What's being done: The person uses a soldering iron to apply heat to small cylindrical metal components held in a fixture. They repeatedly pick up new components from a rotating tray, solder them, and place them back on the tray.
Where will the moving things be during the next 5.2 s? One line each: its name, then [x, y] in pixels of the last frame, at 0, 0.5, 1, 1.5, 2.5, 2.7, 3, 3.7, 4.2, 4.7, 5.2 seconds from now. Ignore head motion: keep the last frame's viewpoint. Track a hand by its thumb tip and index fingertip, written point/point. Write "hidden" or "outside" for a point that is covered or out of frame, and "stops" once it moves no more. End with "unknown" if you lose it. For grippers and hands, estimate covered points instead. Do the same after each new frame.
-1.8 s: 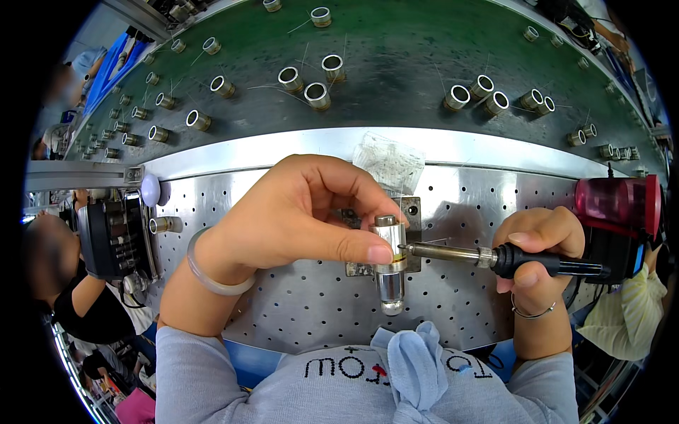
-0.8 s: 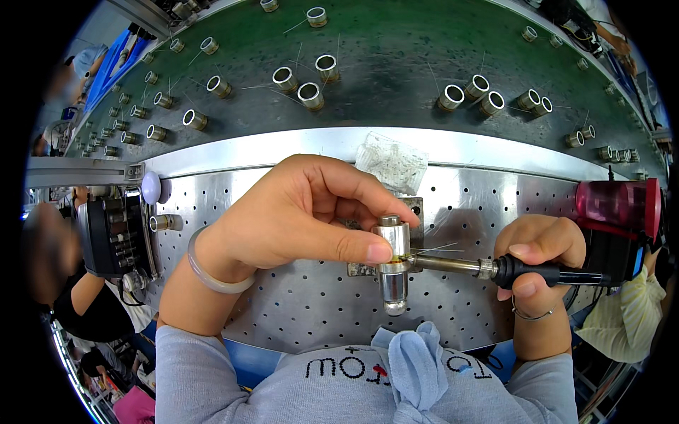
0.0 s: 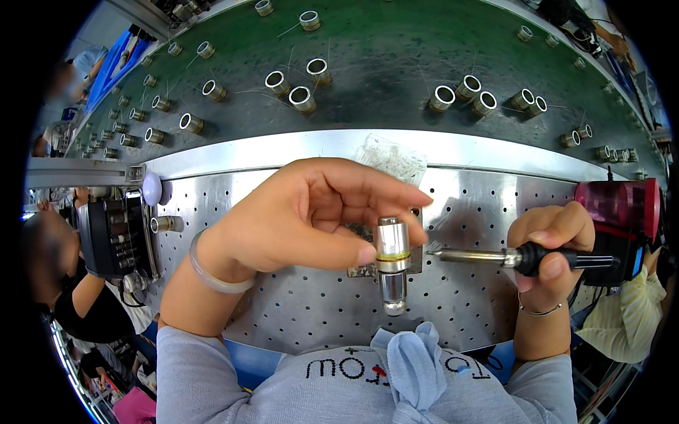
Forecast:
black-handled soldering iron: [530, 259] [536, 248] [532, 241] [531, 246] [509, 267] stops
metal cylinder with wire leads: [393, 242] [321, 116] [165, 86] [165, 93] stops
metal cylinder with wire leads: [214, 90] [214, 90] [214, 90] [372, 190] [394, 244] stops
left hand: [379, 262]/[418, 198] [330, 127]/[351, 90] [196, 78]/[190, 66] [361, 191]/[374, 157] [383, 271]/[387, 244] [381, 270]/[379, 248] [378, 272]/[376, 251] stops
right hand: [544, 263]/[547, 239] [552, 249]/[549, 231] [547, 242]/[544, 222] [550, 248]/[544, 225] [507, 285]/[522, 247] [507, 288]/[523, 247] [506, 291]/[524, 248] [507, 288]/[523, 247] [502, 289]/[519, 249] stops

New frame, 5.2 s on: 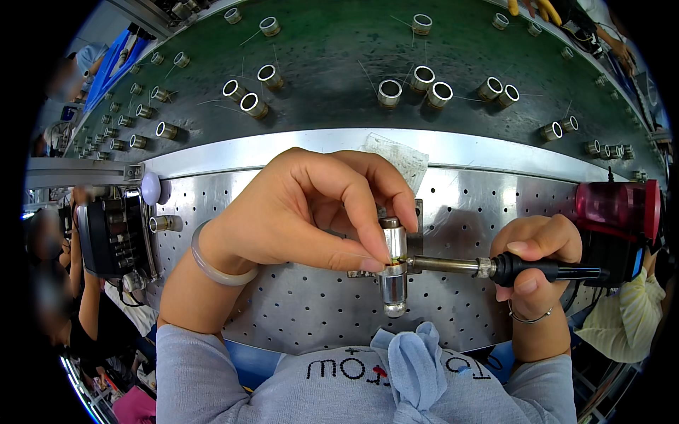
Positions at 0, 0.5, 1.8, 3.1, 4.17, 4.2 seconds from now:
left hand: [376, 276]/[378, 250] [379, 259]/[410, 214] [385, 266]/[415, 211] [387, 261]/[407, 213] stops

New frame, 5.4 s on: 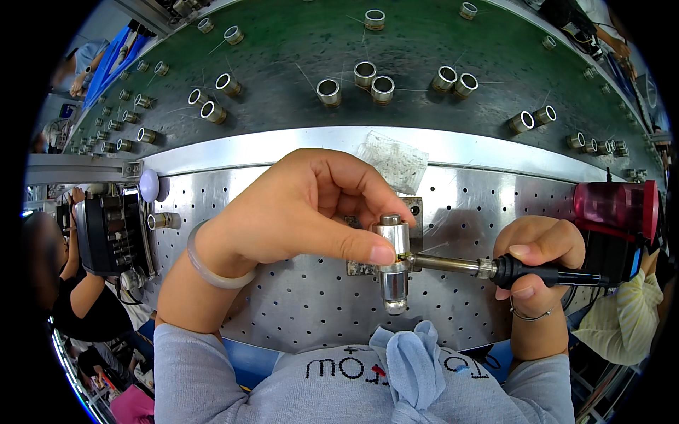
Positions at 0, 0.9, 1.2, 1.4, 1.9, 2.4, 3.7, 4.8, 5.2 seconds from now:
black-handled soldering iron: [509, 270] [509, 268] [530, 257] [523, 256] [522, 240] [524, 234] [508, 276] [503, 275] [501, 277]
metal cylinder with wire leads: [394, 242] [397, 240] [405, 239] [393, 232] [143, 79] [145, 97] stops
metal cylinder with wire leads: [198, 100] [198, 100] [198, 100] [198, 100] [198, 100] [124, 90] [390, 245] stops
left hand: [383, 266]/[403, 215] [391, 257]/[408, 216] [390, 261]/[415, 213] [376, 254]/[410, 196] [161, 91]/[153, 84] [167, 90]/[162, 73] [381, 278]/[385, 255] [377, 255]/[403, 209] [378, 273]/[405, 212]
right hand: [499, 296]/[520, 254] [503, 287]/[524, 249] [539, 267]/[547, 238] [538, 261]/[541, 235] [543, 232]/[538, 224] [542, 229]/[538, 218] [502, 295]/[521, 257] [497, 293]/[517, 254] [494, 299]/[511, 259]

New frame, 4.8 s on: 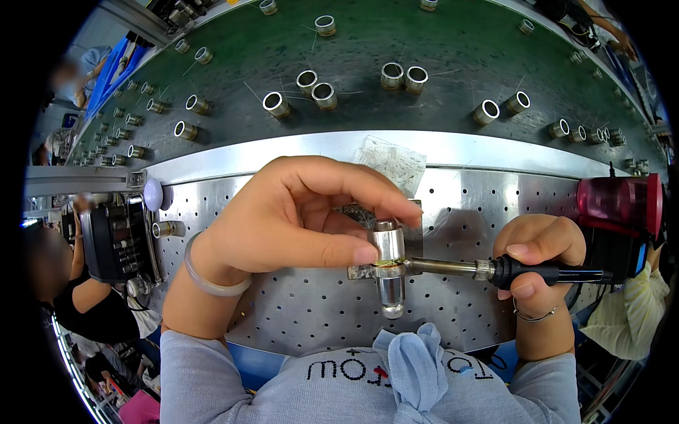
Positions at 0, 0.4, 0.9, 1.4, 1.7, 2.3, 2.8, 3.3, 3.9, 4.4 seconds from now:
black-handled soldering iron: [506, 271] [504, 274] [521, 262] [514, 266] [517, 266] [510, 272] [518, 268] [516, 265] [518, 245] [518, 244]
metal cylinder with wire leads: [388, 247] [388, 246] [388, 244] [394, 246] [392, 245] [394, 245] [392, 247] [393, 244] [161, 88] [153, 111]
metal cylinder with wire leads: [197, 104] [197, 104] [197, 104] [197, 104] [197, 104] [197, 104] [197, 104] [197, 104] [197, 104] [109, 120]
left hand: [380, 254]/[404, 209] [381, 273]/[406, 212] [366, 268]/[400, 190] [384, 267]/[396, 218] [382, 266]/[396, 217] [379, 264]/[397, 216] [380, 268]/[397, 218] [385, 266]/[404, 219] [157, 92]/[149, 82] [175, 114]/[167, 101]
right hand: [500, 291]/[519, 250] [498, 296]/[513, 255] [518, 280]/[536, 242] [507, 292]/[526, 246] [513, 283]/[529, 244] [501, 298]/[521, 251] [509, 293]/[530, 246] [511, 281]/[529, 245] [531, 246]/[533, 225] [534, 244]/[532, 222]

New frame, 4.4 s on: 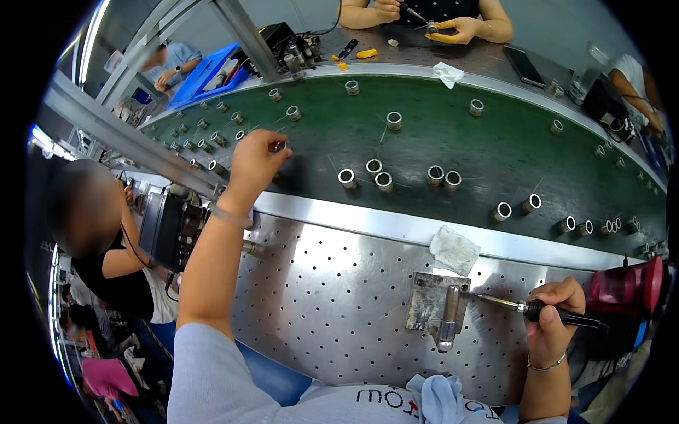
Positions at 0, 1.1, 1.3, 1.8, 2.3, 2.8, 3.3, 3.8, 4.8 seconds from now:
black-handled soldering iron: [535, 311] [535, 321] [530, 326] [527, 327] [524, 326] [523, 327] [537, 321] [532, 321] [525, 325]
metal cylinder with wire leads: [281, 148] [448, 305] stops
left hand: [288, 153]/[282, 139] [449, 303]/[473, 248] [451, 308]/[469, 279] [444, 320]/[448, 303] [444, 317]/[452, 302] [447, 304]/[468, 276] [450, 314]/[471, 272] [444, 312]/[463, 285] unknown
right hand: [545, 310]/[547, 297] [540, 327]/[548, 308] [529, 336]/[543, 312] [521, 342]/[536, 313] [517, 340]/[534, 314] [517, 342]/[533, 315] [536, 329]/[549, 309] [529, 332]/[543, 309] [519, 338]/[535, 314]

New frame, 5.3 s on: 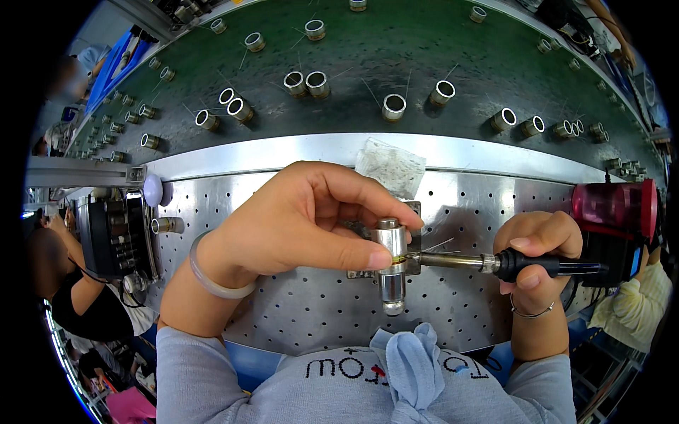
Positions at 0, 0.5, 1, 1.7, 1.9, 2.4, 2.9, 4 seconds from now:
black-handled soldering iron: [511, 264] [510, 264] [519, 246] [520, 244] [521, 244] [526, 245] [515, 260] [506, 269]
metal cylinder with wire leads: [392, 245] [393, 243] [163, 77] [162, 99] stops
metal cylinder with wire leads: [228, 98] [228, 98] [228, 98] [185, 104] [162, 80] [381, 223] [391, 245] [393, 246]
left hand: [384, 268]/[408, 217] [386, 265]/[412, 216] [172, 80]/[165, 69] [212, 104]/[215, 97] [203, 86]/[210, 79] [378, 201]/[396, 192] [383, 260]/[407, 216] [379, 276]/[378, 253]
right hand: [506, 286]/[524, 246] [510, 276]/[522, 245] [538, 246]/[533, 227] [539, 242]/[533, 226] [536, 243]/[533, 224] [540, 247]/[539, 228] [522, 264]/[530, 242] [501, 292]/[519, 249]

